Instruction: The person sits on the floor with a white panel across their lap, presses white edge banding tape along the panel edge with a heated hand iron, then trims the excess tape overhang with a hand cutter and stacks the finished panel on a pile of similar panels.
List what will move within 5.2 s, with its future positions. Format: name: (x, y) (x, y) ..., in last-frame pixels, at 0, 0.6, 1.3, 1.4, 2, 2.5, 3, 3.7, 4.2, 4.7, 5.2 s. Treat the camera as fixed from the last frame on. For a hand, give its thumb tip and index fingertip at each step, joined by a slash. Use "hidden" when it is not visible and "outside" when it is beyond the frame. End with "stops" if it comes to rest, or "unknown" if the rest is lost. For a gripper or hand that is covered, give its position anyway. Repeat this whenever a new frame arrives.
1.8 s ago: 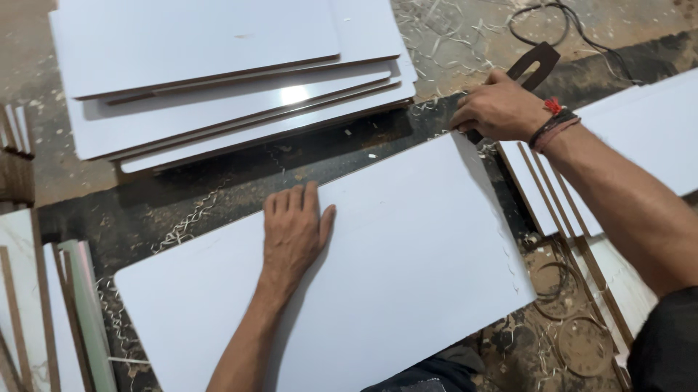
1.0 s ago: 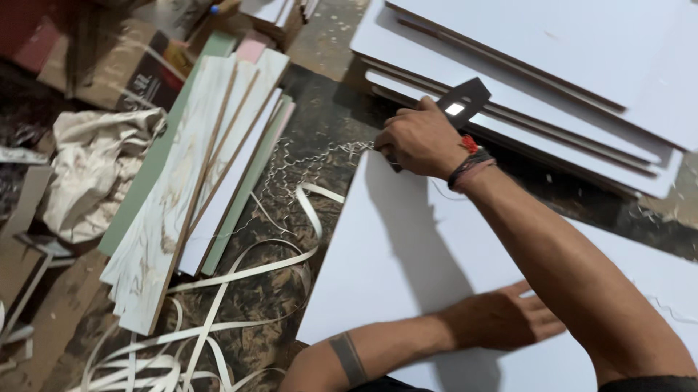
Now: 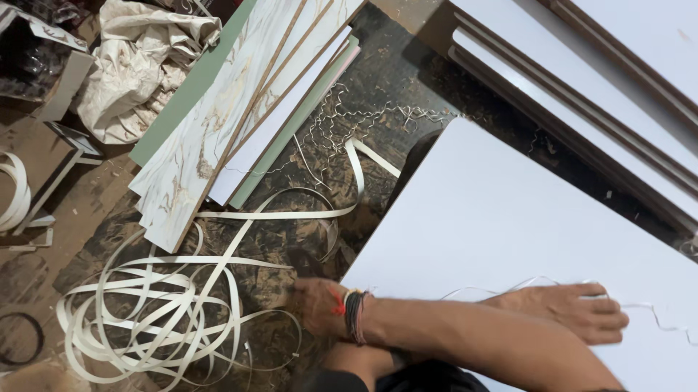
white laminated panel: (534, 272) outside hidden outside outside outside hidden outside stops
white laminated panel: (649, 38) (649, 38) (649, 38) (649, 38) (649, 38) (649, 38) (649, 38) (649, 38) (649, 38) outside (669, 46)
dark slotted cutter blade: (556, 172) (669, 339) outside outside outside outside outside hidden hidden hidden hidden
white edge banding tape: (207, 283) (207, 283) (207, 283) (207, 283) (207, 283) (207, 283) (207, 283) (207, 283) (469, 230) (428, 148) (279, 16)
left hand: (587, 355)/(604, 345) (506, 291)/(505, 290) (443, 73)/(423, 44) (401, 102)/(389, 98) (472, 104)/(458, 94) (640, 282)/(628, 268) (672, 336)/(669, 312) (476, 220)/(481, 209) (502, 253)/(506, 236) (471, 109)/(471, 125) outside
right hand: (322, 321)/(325, 317) (686, 325)/(668, 315) (535, 388)/outside outside outside outside outside outside (674, 266)/(670, 261) (627, 155)/outside (620, 165)/(633, 117)

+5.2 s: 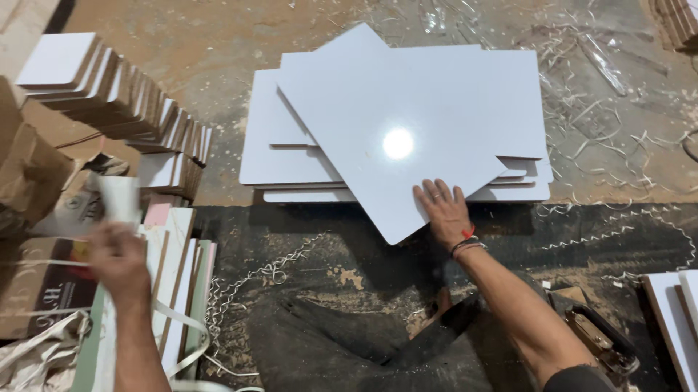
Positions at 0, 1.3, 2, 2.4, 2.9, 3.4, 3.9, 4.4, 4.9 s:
white laminated panel: (387, 131) (449, 250) (446, 234) (439, 220) (454, 238) (454, 250) (448, 246) (438, 237) (439, 235)
white edge banding tape: (136, 272) (294, 325) (397, 233) (438, 199) (436, 215) (519, 233) (502, 221) (468, 231) (416, 231)
metal hand iron with black handle: (598, 340) (598, 340) (598, 340) (598, 340) (598, 340) (598, 340) (598, 335) outside outside
left hand: (119, 212)/(131, 224) (316, 312)/(308, 286) (399, 221)/(390, 187) (341, 214)/(338, 182) (577, 206)/(595, 165) (600, 190)/(594, 184) (610, 181)/(596, 177) (628, 192)/(609, 183) (573, 188)/(561, 180)
right hand: (434, 206)/(410, 176) (462, 246)/(461, 210) (488, 196)/(481, 177) (654, 159)/(639, 133) (652, 174)/(632, 144) (574, 273)/(588, 265) (576, 296)/(581, 289) outside outside

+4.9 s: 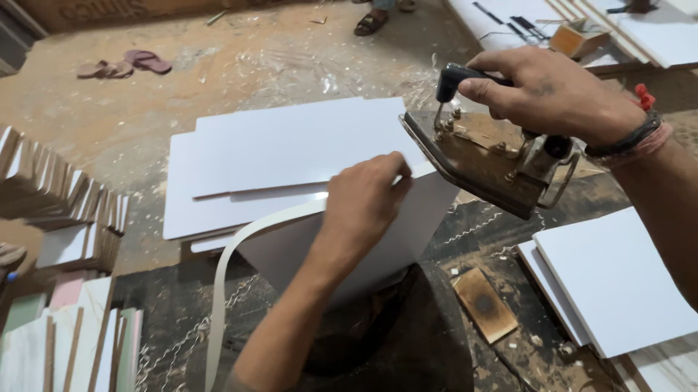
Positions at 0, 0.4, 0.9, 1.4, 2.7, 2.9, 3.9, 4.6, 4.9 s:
white laminated panel: (349, 245) (346, 251) (360, 234) (333, 255) (334, 261) (341, 264) (353, 254) (345, 237) (362, 233)
white edge banding tape: (294, 211) (231, 236) (348, 187) (314, 200) (264, 218) (243, 229) (228, 321) (278, 210) (289, 214)
metal hand iron with black handle: (491, 152) (410, 167) (505, 129) (379, 176) (315, 198) (264, 217) (278, 209) (429, 145) (504, 132)
left hand: (410, 178)/(403, 175) (339, 197)/(331, 192) (341, 197)/(334, 192) (304, 212)/(299, 203) (256, 236)/(249, 225) (246, 240)/(238, 231) (260, 233)/(262, 214) (264, 234)/(258, 220) (264, 235)/(258, 223)
right hand: (466, 88)/(473, 76) (388, 106)/(401, 96) (495, 67)/(507, 50) (344, 111)/(364, 102) (280, 132)/(301, 120) (228, 148)/(251, 132) (243, 146)/(265, 127) (417, 93)/(432, 76) (487, 65)/(510, 57)

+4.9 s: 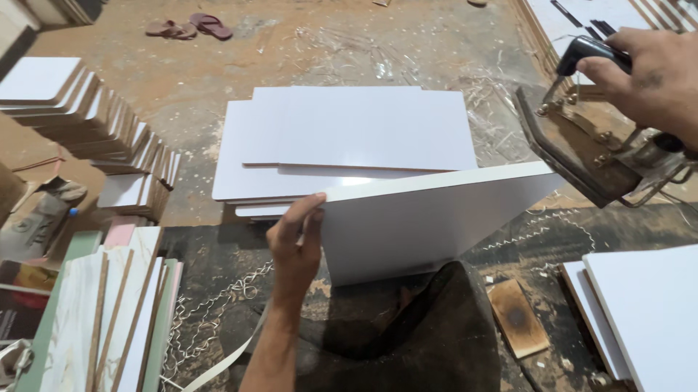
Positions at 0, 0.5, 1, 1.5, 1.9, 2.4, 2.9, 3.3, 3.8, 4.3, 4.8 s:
white laminated panel: (420, 223) (408, 233) (405, 243) (416, 220) (400, 229) (421, 236) (422, 233) (420, 239) (417, 235) (408, 223) (419, 223)
white edge banding tape: (349, 193) (341, 184) (327, 181) (346, 181) (331, 182) (275, 296) (278, 291) (275, 292) (277, 289) (334, 183) (352, 186)
metal hand iron with black handle: (589, 142) (441, 170) (384, 184) (590, 154) (450, 174) (307, 196) (297, 199) (291, 204) (292, 205) (475, 177) (602, 239)
left hand: (321, 210)/(319, 196) (317, 201)/(317, 185) (320, 202)/(303, 183) (322, 201)/(318, 186) (319, 198)/(314, 183) (328, 204)/(334, 188) (328, 206)/(342, 202) (328, 206)/(340, 201) (326, 207)/(338, 211) (318, 213)/(330, 189) (291, 215)/(293, 192)
right hand: (582, 67)/(609, 60) (424, 92)/(446, 84) (370, 107)/(386, 90) (592, 74)/(611, 71) (449, 107)/(465, 87) (293, 137)/(305, 108) (265, 144)/(277, 112) (273, 144)/(288, 114) (253, 154)/(271, 125) (484, 122)/(485, 99) (589, 204)/(596, 187)

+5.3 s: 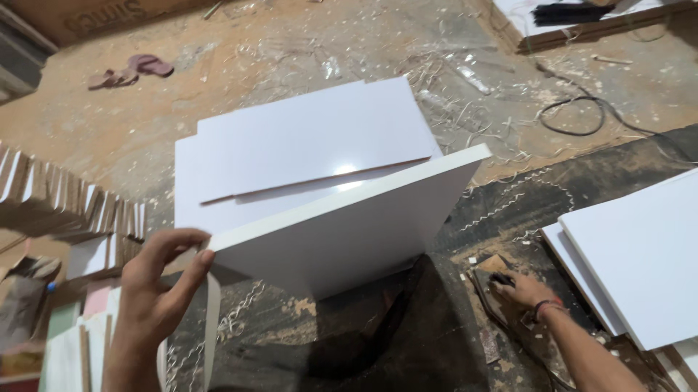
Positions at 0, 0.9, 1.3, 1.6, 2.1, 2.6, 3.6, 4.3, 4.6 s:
white edge banding tape: (278, 220) (276, 213) (276, 214) (268, 220) (277, 218) (285, 208) (290, 208) (292, 219) (285, 221)
left hand: (210, 255)/(204, 236) (564, 157)/(530, 78) (265, 254)/(233, 192) (425, 228)/(407, 145) (465, 202)/(458, 118) (256, 233)/(233, 188) (258, 238)/(254, 220) (275, 251)/(262, 232) (306, 240)/(289, 226)
right hand: (486, 283)/(496, 268) (431, 188)/(433, 170) (421, 201)/(423, 187) (415, 206)/(417, 185) (415, 202)/(413, 181) (456, 172)/(441, 161) (486, 123)/(492, 136) (480, 86)/(471, 87) (337, 166)/(326, 116)

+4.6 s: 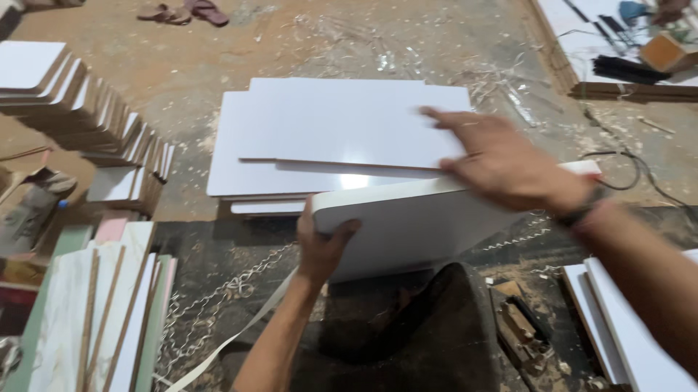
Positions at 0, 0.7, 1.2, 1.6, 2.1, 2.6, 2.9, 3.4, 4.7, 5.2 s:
white laminated panel: (414, 229) (438, 224) (404, 260) (389, 271) (376, 275) (374, 270) (373, 278) (374, 278) (365, 280) (363, 284)
white edge banding tape: (349, 196) (318, 208) (378, 245) (384, 263) (334, 267) (354, 260) (361, 261) (366, 261) (360, 263) (357, 267)
metal hand iron with black handle: (521, 324) (521, 324) (521, 324) (521, 324) (521, 324) (521, 324) (521, 324) (513, 324) (544, 251) (538, 247)
left hand: (359, 221)/(343, 202) (356, 253)/(341, 233) (372, 254)/(366, 242) (377, 264)/(372, 264) (224, 284)/(224, 272) (321, 272)/(323, 251) (439, 271)/(439, 252) (443, 258)/(443, 254) (449, 262)/(442, 260) (448, 262)/(443, 258)
right hand: (432, 155)/(423, 104) (343, 211)/(316, 165) (525, 235)/(524, 198) (496, 247)/(500, 217) (491, 251)/(494, 240) (496, 240)/(495, 232) (534, 216)/(532, 226) (507, 303)/(516, 302) (541, 215)/(549, 215) (553, 202)/(540, 206)

